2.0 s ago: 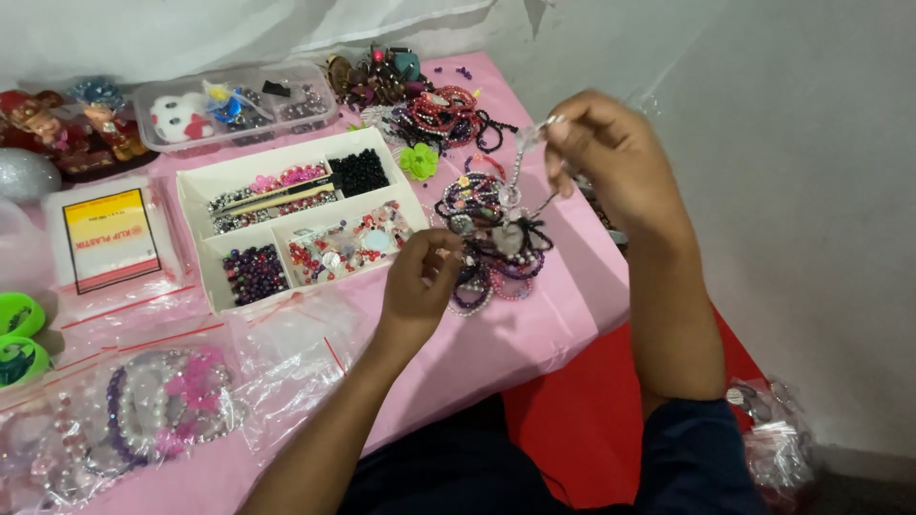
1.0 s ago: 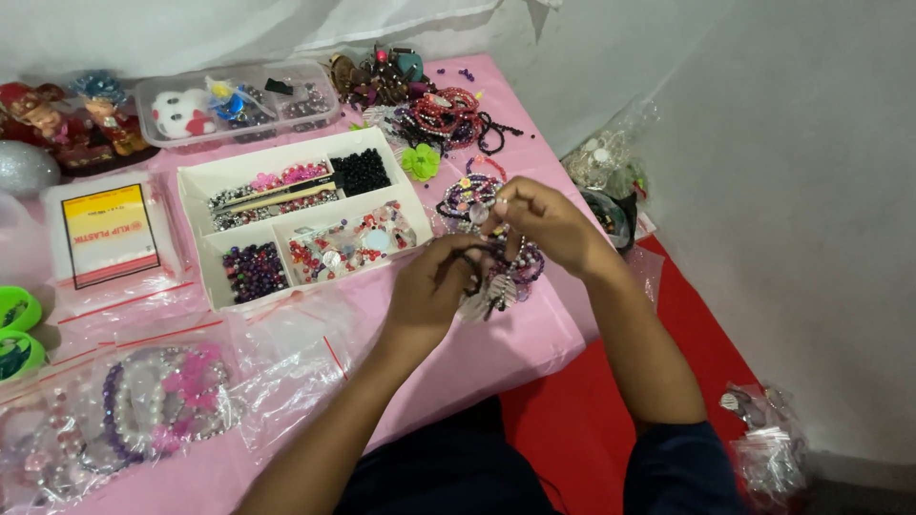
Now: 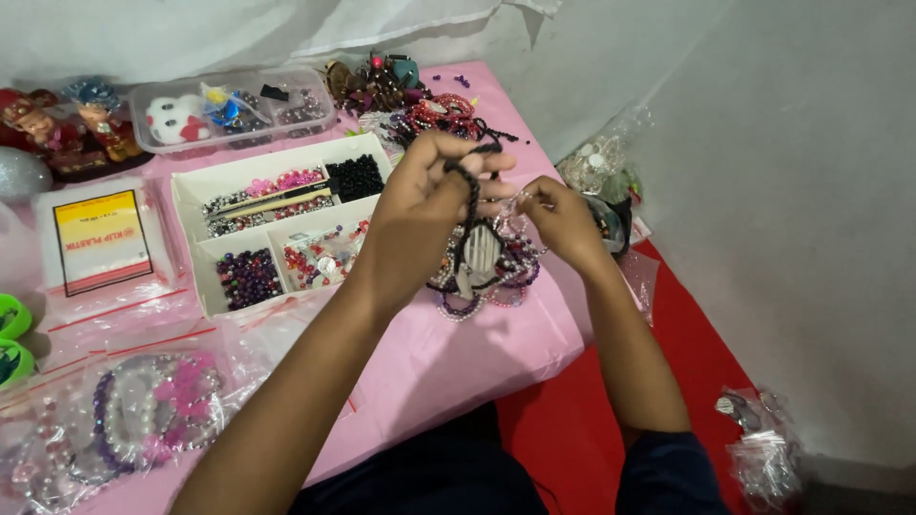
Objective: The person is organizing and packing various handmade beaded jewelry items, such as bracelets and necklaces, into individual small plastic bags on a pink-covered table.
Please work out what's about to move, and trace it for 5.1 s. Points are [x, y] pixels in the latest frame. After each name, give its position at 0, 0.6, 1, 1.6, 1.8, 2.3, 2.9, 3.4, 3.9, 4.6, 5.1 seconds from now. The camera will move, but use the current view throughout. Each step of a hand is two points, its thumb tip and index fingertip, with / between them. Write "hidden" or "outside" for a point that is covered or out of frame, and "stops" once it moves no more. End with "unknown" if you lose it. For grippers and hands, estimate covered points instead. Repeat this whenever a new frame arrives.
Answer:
silver necklace with clear beads: [512, 217] [526, 217] [606, 168] [622, 151] [612, 183] [503, 263] [334, 341] [336, 377] [336, 363] [371, 289] [377, 299]
black beaded necklace with striped discs: [475, 229] [473, 221] [484, 239] [454, 267] [505, 269] [476, 277] stops
small clear zip bag with red seal: [261, 379] [261, 379] [261, 379] [261, 379] [261, 379] [261, 379] [261, 379] [261, 379] [261, 379] [285, 425] [279, 423]
left hand: [473, 164]/[484, 154] [490, 147]/[498, 140] [501, 200]/[516, 199] [496, 239]/[508, 245] [537, 274]/[538, 214] [435, 310]/[455, 311] [160, 393]/[252, 334] [258, 404]/[277, 348] [261, 404]/[268, 386] [326, 386]/[309, 358] [324, 382]/[327, 374]
right hand: [521, 201]/[517, 201] [562, 185]/[559, 190] [670, 125]/[652, 140] [721, 110]/[696, 137] [692, 137]/[661, 168] [599, 202]/[587, 217] [445, 278]/[417, 285] [390, 334]/[364, 348] [401, 320]/[390, 313] [400, 245]/[391, 241] [410, 254]/[399, 251]

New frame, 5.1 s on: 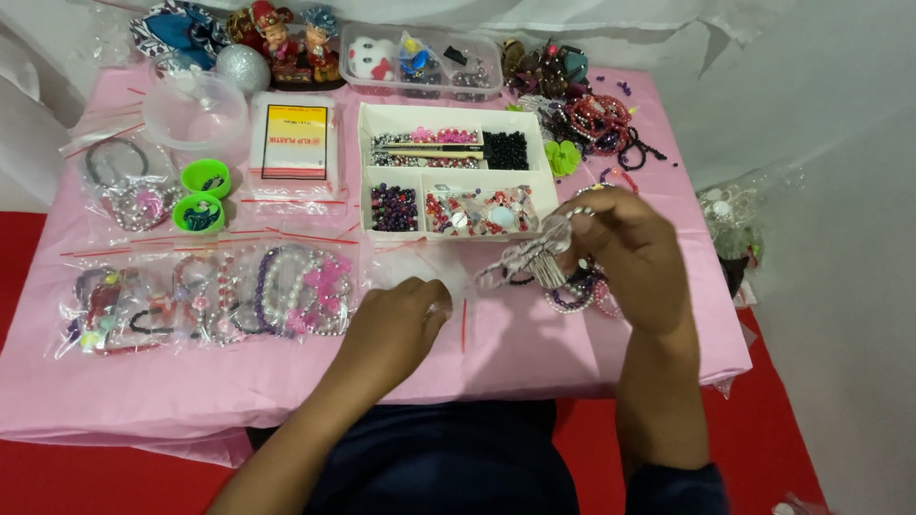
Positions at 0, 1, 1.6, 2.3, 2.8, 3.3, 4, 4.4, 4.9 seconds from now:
silver necklace with clear beads: [532, 252] [507, 232] [513, 238] [506, 252] [500, 247] [482, 241] [477, 273] [468, 272] [454, 260]
small clear zip bag with red seal: [437, 323] [455, 301] [461, 302] [465, 318] [458, 307] [441, 306] [455, 322] [452, 317] [438, 293]
left hand: [441, 316]/[443, 310] [476, 309]/[452, 309] [460, 303]/[478, 279] [472, 323]/[489, 298] [455, 293]/[470, 275] [417, 270]/[439, 263] [451, 304]/[466, 277] [450, 288]/[465, 272] [446, 264]/[454, 241]
right hand: [580, 220]/[568, 214] [554, 175]/[532, 169] [567, 184]/[547, 177] [543, 191]/[528, 194] [541, 186]/[528, 190] [558, 171]/[539, 173] [520, 206]/[501, 202] [494, 212]/[484, 207] [495, 207]/[491, 215]

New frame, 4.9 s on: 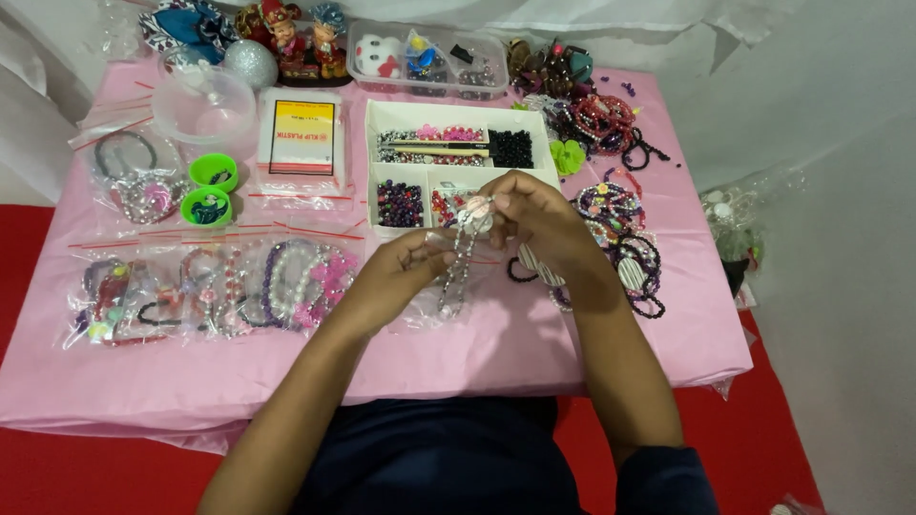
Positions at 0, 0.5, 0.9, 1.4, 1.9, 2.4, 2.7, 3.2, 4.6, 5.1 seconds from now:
silver necklace with clear beads: [462, 255] [454, 265] [444, 269] [442, 269] [440, 275] [442, 282] [442, 286] [440, 289] [438, 289] [431, 291]
left hand: [454, 258]/[461, 236] [450, 260]/[455, 240] [445, 259]/[444, 232] [442, 256]/[442, 226] [445, 258]/[443, 228] [449, 266]/[452, 238] [445, 262]/[448, 237] [444, 259]/[446, 247] [435, 248]/[440, 238] [421, 240]/[419, 237]
right hand: [503, 203]/[499, 210] [476, 216]/[471, 216] [467, 226]/[465, 220] [464, 221]/[460, 218] [457, 230]/[459, 222] [461, 236]/[461, 222] [457, 229]/[458, 217] [458, 227]/[458, 218] [460, 221]/[460, 211] [451, 241]/[451, 229]

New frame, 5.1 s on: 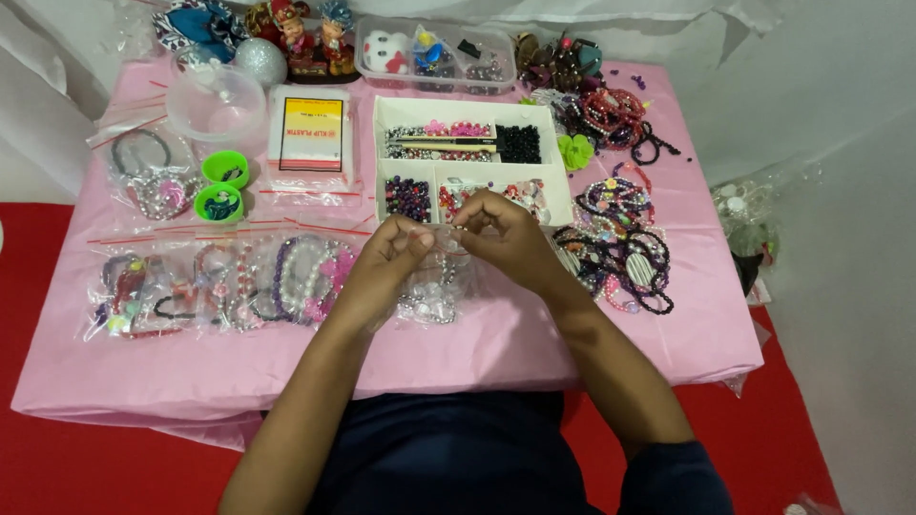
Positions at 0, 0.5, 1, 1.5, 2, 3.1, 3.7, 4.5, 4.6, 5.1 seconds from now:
silver necklace with clear beads: [437, 286] [432, 282] [459, 245] [447, 236] [443, 238] [445, 248] [454, 249] [434, 233] [435, 240] [447, 265]
small clear zip bag with red seal: [437, 278] [432, 273] [462, 234] [450, 226] [447, 229] [450, 237] [459, 235] [441, 226] [441, 232] [456, 260]
left hand: [427, 236]/[425, 233] [417, 229]/[416, 228] [463, 288]/[457, 233] [450, 255]/[444, 226] [439, 245]/[437, 229] [446, 247]/[439, 228] [445, 280]/[444, 232] [425, 247]/[414, 226] [431, 252]/[417, 230] [424, 253]/[429, 239]
right hand: [457, 237]/[457, 225] [442, 258]/[438, 240] [502, 187]/[490, 198] [494, 188]/[484, 200] [486, 193]/[475, 204] [474, 207]/[460, 213] [495, 186]/[484, 185] [483, 200]/[480, 199] [481, 203]/[477, 202] [510, 247]/[509, 242]

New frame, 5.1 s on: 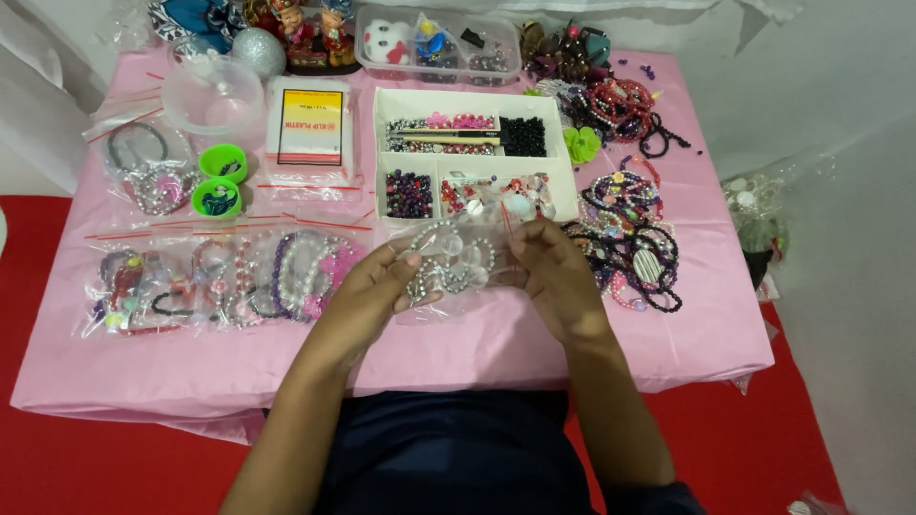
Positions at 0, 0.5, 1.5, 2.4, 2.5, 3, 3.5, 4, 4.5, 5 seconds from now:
silver necklace with clear beads: [448, 263] [449, 278] [446, 314] [445, 318] [445, 318] [444, 326] [444, 328] [443, 329] [444, 329] [445, 311]
small clear zip bag with red seal: [457, 259] [457, 271] [449, 303] [445, 306] [445, 308] [444, 314] [444, 316] [446, 317] [448, 317] [449, 301]
left hand: [423, 252]/[430, 237] [428, 315]/[425, 251] [410, 316]/[410, 292] [450, 262]/[452, 254] [452, 261]/[452, 256] [438, 277]/[435, 273] [441, 275]/[437, 275] [436, 271]/[430, 271] [437, 272]/[432, 271] [430, 275]/[428, 272]
right hand: [513, 245]/[512, 240] [512, 262]/[512, 255] [485, 284]/[479, 275] [459, 274]/[459, 265] [458, 271]/[459, 264] [443, 277]/[445, 274] [453, 283]/[455, 280] [482, 296]/[482, 293] [493, 300]/[492, 296] [494, 294]/[499, 267]

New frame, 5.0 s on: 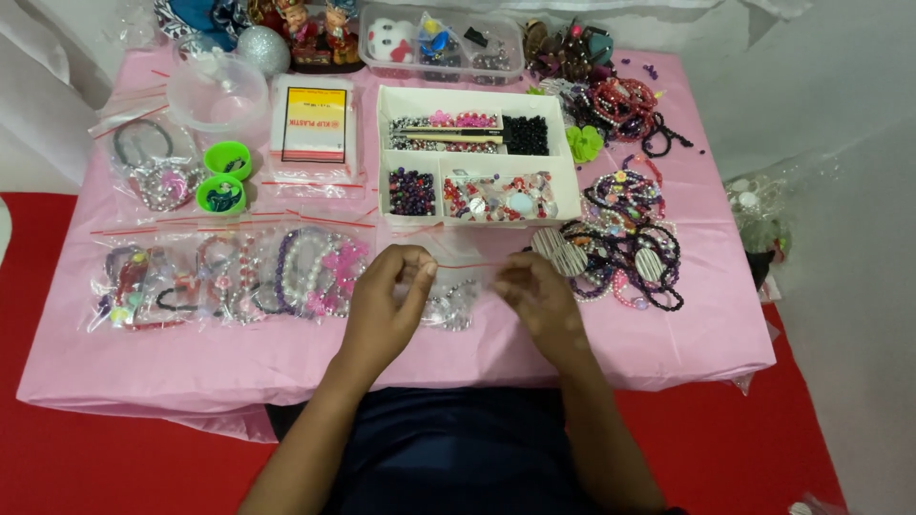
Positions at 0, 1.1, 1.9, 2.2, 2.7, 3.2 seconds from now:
silver necklace with clear beads: [447, 305] [443, 307] [290, 273] [304, 278] [319, 278] [147, 294]
small clear zip bag with red seal: [451, 295] [453, 288] [283, 259] [303, 268] [316, 262] [140, 284]
left hand: [432, 268]/[430, 265] [446, 318]/[447, 295] [253, 287]/[260, 275] [282, 278]/[279, 260] [307, 277]/[292, 245] [117, 293]/[117, 262]
right hand: [496, 288]/[501, 262] [456, 306]/[460, 295] [467, 275]/[471, 261] [393, 306]/[380, 292] [383, 283]/[373, 264] [403, 285]/[387, 273]

